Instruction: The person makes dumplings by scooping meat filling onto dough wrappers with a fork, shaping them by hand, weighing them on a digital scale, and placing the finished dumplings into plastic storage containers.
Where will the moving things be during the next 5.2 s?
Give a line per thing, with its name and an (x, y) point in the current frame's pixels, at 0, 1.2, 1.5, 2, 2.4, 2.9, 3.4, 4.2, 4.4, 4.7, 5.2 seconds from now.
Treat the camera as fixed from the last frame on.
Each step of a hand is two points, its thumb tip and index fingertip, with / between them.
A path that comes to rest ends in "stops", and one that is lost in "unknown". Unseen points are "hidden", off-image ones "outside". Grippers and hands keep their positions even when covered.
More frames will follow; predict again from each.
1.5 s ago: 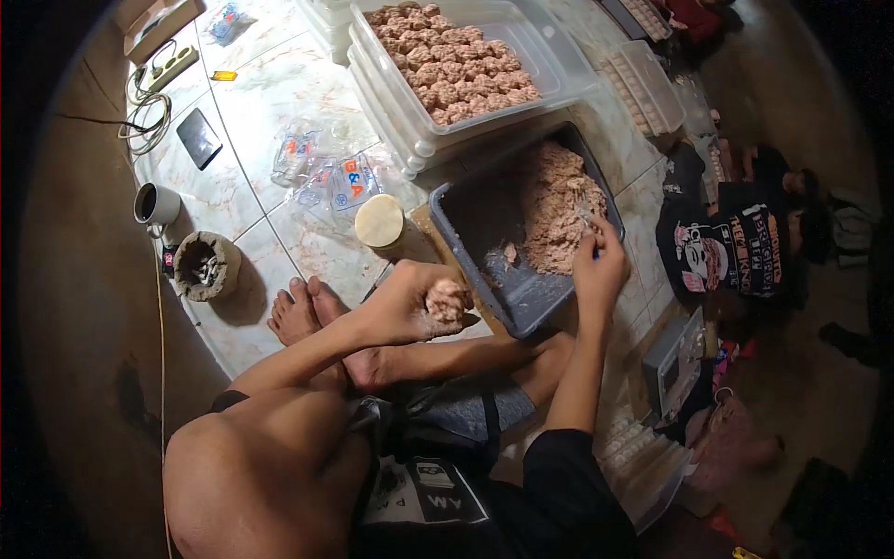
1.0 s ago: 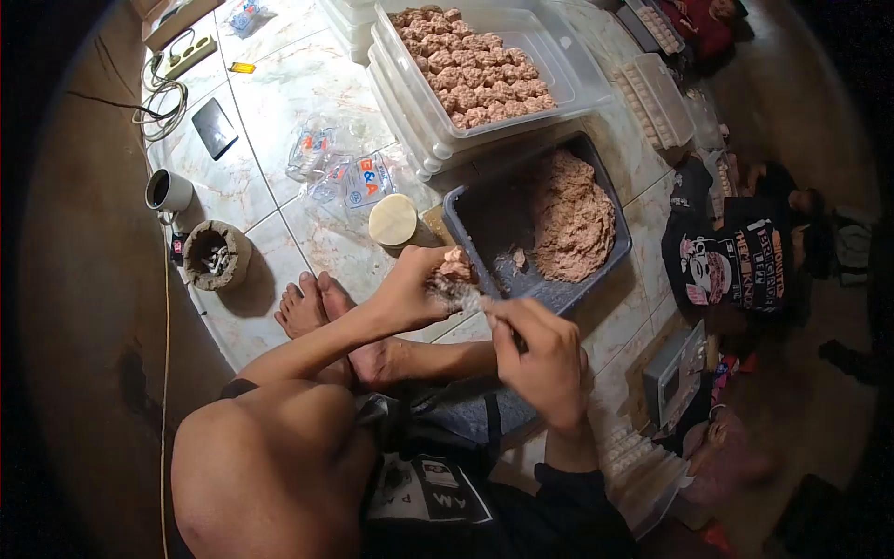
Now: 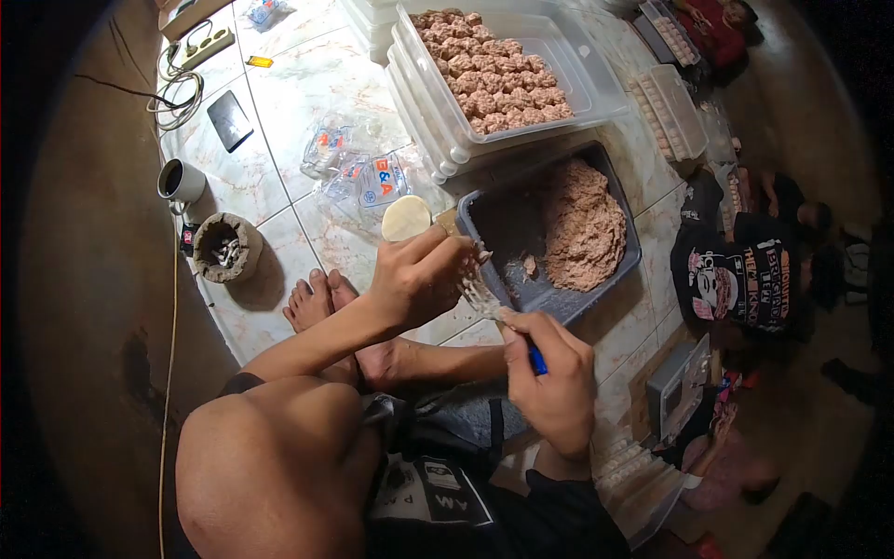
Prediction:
fork with blue handle: (504, 321) (486, 311) (491, 316) (589, 287) (582, 294) (593, 284) (602, 285) hidden hidden hidden hidden
meat dumpling: (468, 260) (458, 279) (452, 258) (396, 244) (401, 214) (409, 226) (362, 238) (417, 282) stops
left hand: (458, 260)/(470, 241) (465, 277)/(455, 267) (471, 254)/(472, 227) (452, 249)/(419, 242) (453, 228)/(420, 242) (461, 237)/(437, 220) (429, 233)/(404, 229) (417, 292)/(403, 270) (397, 296)/(397, 281) (394, 308)/(388, 291) (362, 281)/(356, 269)
right hand: (516, 331)/(512, 314) (506, 324)/(503, 307) (500, 330)/(494, 312) (598, 314)/(595, 300) (587, 304)/(587, 300) (597, 305)/(598, 294) (607, 302)/(606, 304) (549, 293)/(547, 297) (549, 292)/(547, 296) (547, 290)/(543, 293) (546, 290)/(539, 293)

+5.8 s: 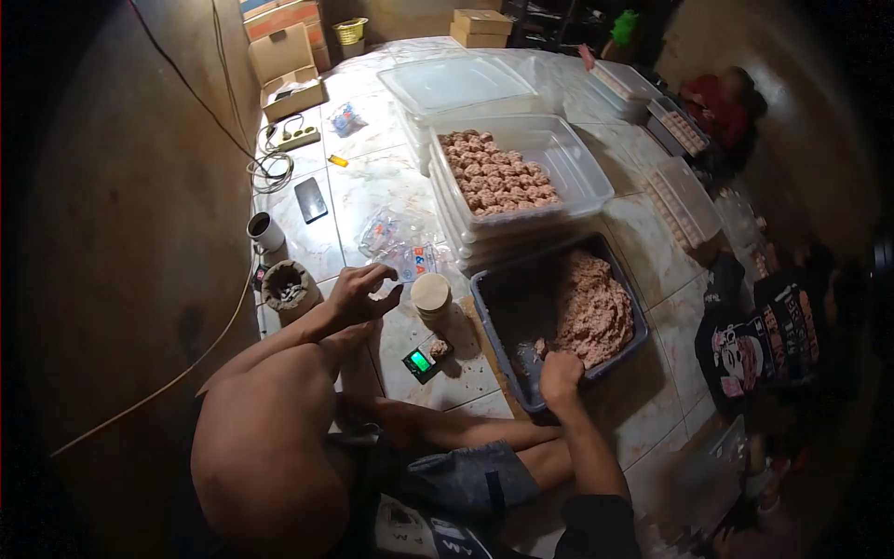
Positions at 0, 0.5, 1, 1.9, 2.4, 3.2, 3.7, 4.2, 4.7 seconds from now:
fork with blue handle: hidden hidden hidden (535, 370) (536, 323) (489, 311) (535, 337) (522, 354) (512, 302)
meat dumpling: hidden hidden hidden hidden (438, 252) (448, 289) (433, 284) (436, 291) (440, 294)
left hand: (396, 289)/(392, 279) (408, 335)/(395, 325) (427, 315)/(423, 297) (439, 298)/(439, 288) (425, 231)/(432, 237) (433, 254)/(465, 274) (422, 253)/(452, 277) (432, 259)/(456, 279) (433, 265)/(456, 279)
right hand: (555, 363)/(551, 366) (555, 362)/(552, 367) (560, 365)/(560, 367) (545, 371)/(547, 366) (541, 336)/(535, 323) (492, 326)/(492, 319) (537, 344)/(538, 343) (525, 364)/(523, 363) (514, 303)/(516, 301)

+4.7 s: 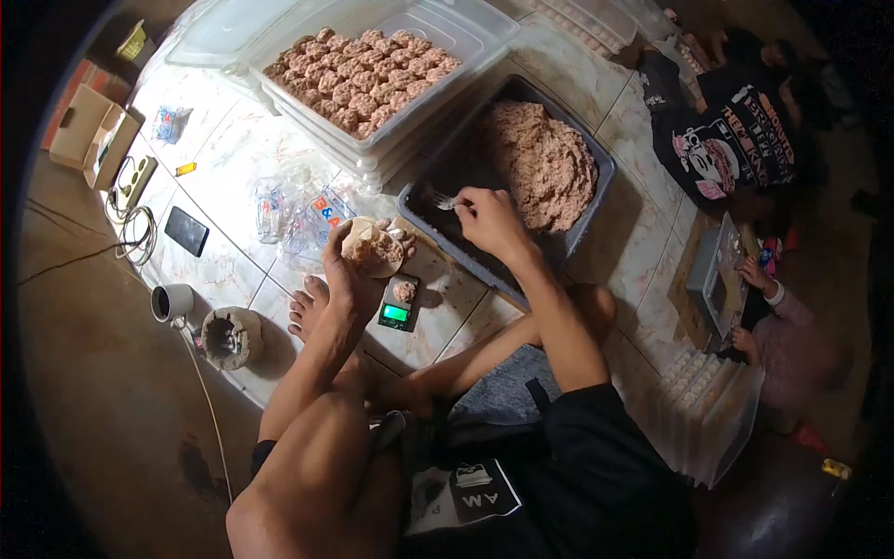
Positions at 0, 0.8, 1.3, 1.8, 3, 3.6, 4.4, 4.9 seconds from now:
fork with blue handle: (455, 204) (412, 260) (469, 232) (434, 251) (444, 227) (446, 268) (455, 259) (458, 264)
meat dumpling: (373, 249) (373, 244) (369, 247) (374, 241) (423, 283) (408, 261) (358, 257) (352, 258)
left hand: (345, 223)/(380, 218) (331, 219)/(389, 216) (336, 222)/(376, 219) (333, 217)/(379, 209) (360, 224)/(433, 223) (428, 266)/(409, 255) (407, 265)/(365, 216) (408, 269)/(383, 225)
right hand: (460, 205)/(459, 200) (425, 274)/(424, 265) (475, 236)/(471, 232) (448, 260)/(437, 245) (433, 253)/(445, 260) (440, 278)/(431, 274) (466, 283)/(455, 266) (474, 282)/(469, 277)

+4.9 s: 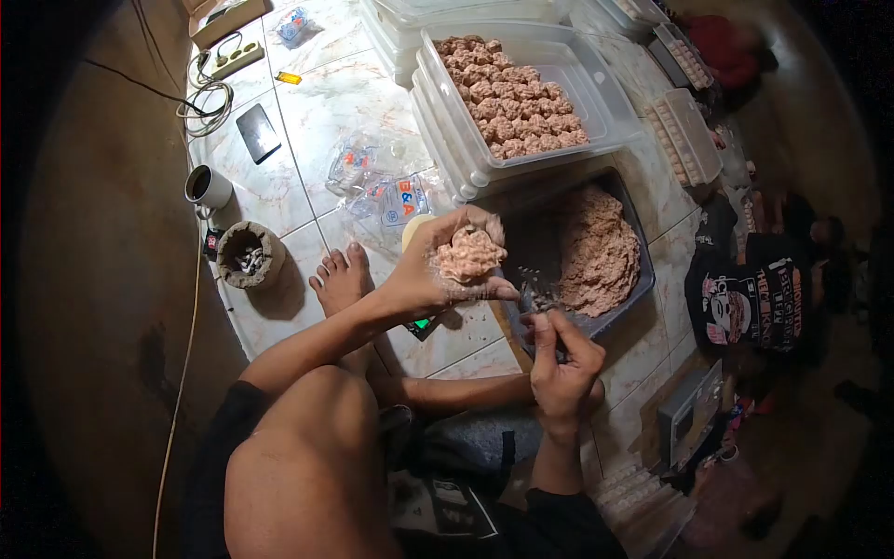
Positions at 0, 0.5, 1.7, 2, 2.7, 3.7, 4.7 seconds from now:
fork with blue handle: (531, 305) (535, 304) (604, 291) (584, 318) (571, 302) (540, 293) (535, 305)
meat dumpling: (468, 254) (466, 257) (475, 264) (468, 256) (481, 278) (419, 224) (440, 288)
left hand: (515, 290)/(508, 243) (508, 302)/(494, 256) (495, 292)/(482, 272) (502, 292)/(490, 267) (507, 311)/(496, 285) (474, 252)/(448, 227) (473, 301)/(443, 285)
right hand: (536, 325)/(535, 319) (541, 326)/(535, 317) (609, 309)/(604, 305) (588, 317)/(586, 321) (586, 313)/(577, 319) (549, 297)/(550, 304) (539, 63)/(549, 60)

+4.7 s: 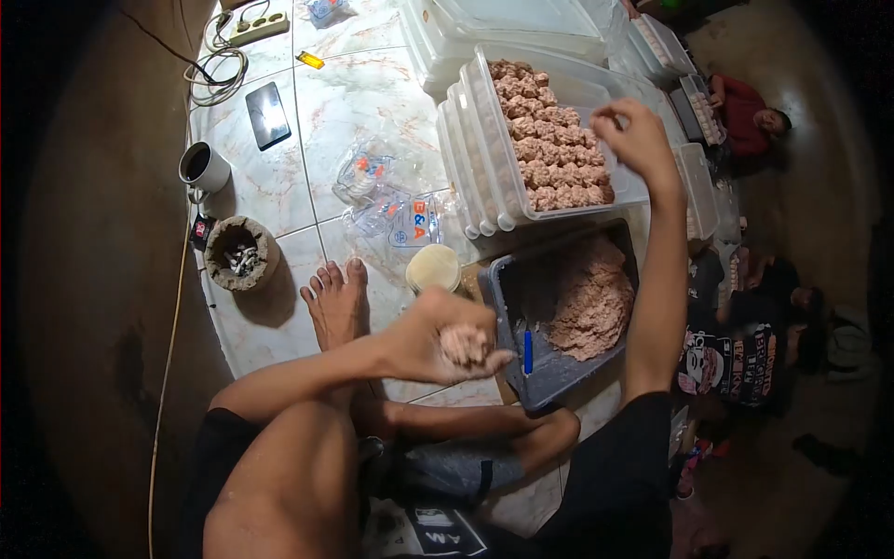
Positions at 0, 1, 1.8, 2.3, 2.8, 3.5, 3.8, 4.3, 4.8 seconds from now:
meat dumpling: (464, 344) (510, 343) (432, 327) (484, 322) (569, 312) hidden hidden hidden hidden
left hand: (497, 363)/(470, 344) (494, 312)/(470, 220) (458, 272)/(458, 268) (471, 279)/(469, 271) (481, 296)/(483, 267) (445, 289)/(451, 266) (449, 286)/(447, 267) (445, 285)/(448, 282) (439, 312)/(452, 292)
right hand: (593, 116)/(600, 113) (503, 350)/(513, 313) (449, 355)/(454, 326) (431, 347)/(423, 334) (568, 320)/(574, 290) (548, 57)/(554, 79) (639, 127)/(646, 122) (520, 324)/(526, 325) (544, 314)/(548, 313)

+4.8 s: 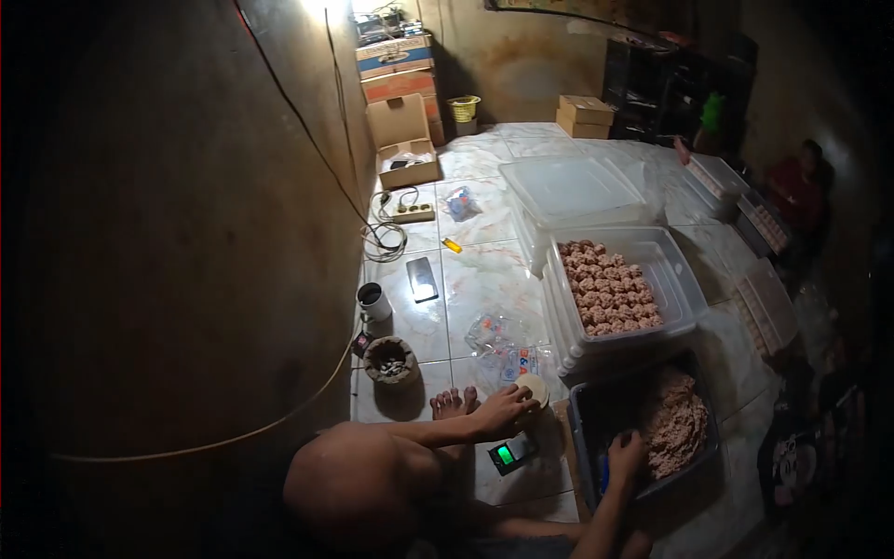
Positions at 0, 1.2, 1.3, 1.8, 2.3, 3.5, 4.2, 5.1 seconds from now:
fork with blue handle: (605, 464) hidden hidden (616, 432) (666, 472) hidden (595, 436) (579, 425)
dumpling wrapper with meat filling: hidden hidden hidden (527, 369) (563, 346) (553, 402) (584, 408) (551, 384)
left hand: (527, 420)/(538, 405) (537, 406)/(538, 396) (534, 407)/(537, 395) (538, 367)/(536, 365) (564, 322)/(578, 336) (561, 383)/(569, 395) (589, 401)/(596, 404) (535, 347)/(570, 375)
right hand: (619, 435)/(623, 435) (595, 448)/(611, 438) (601, 447)/(616, 439) (612, 428)/(614, 431) (657, 488)/(668, 470) (650, 460)/(656, 451) (600, 442)/(598, 440) (582, 431)/(580, 443)

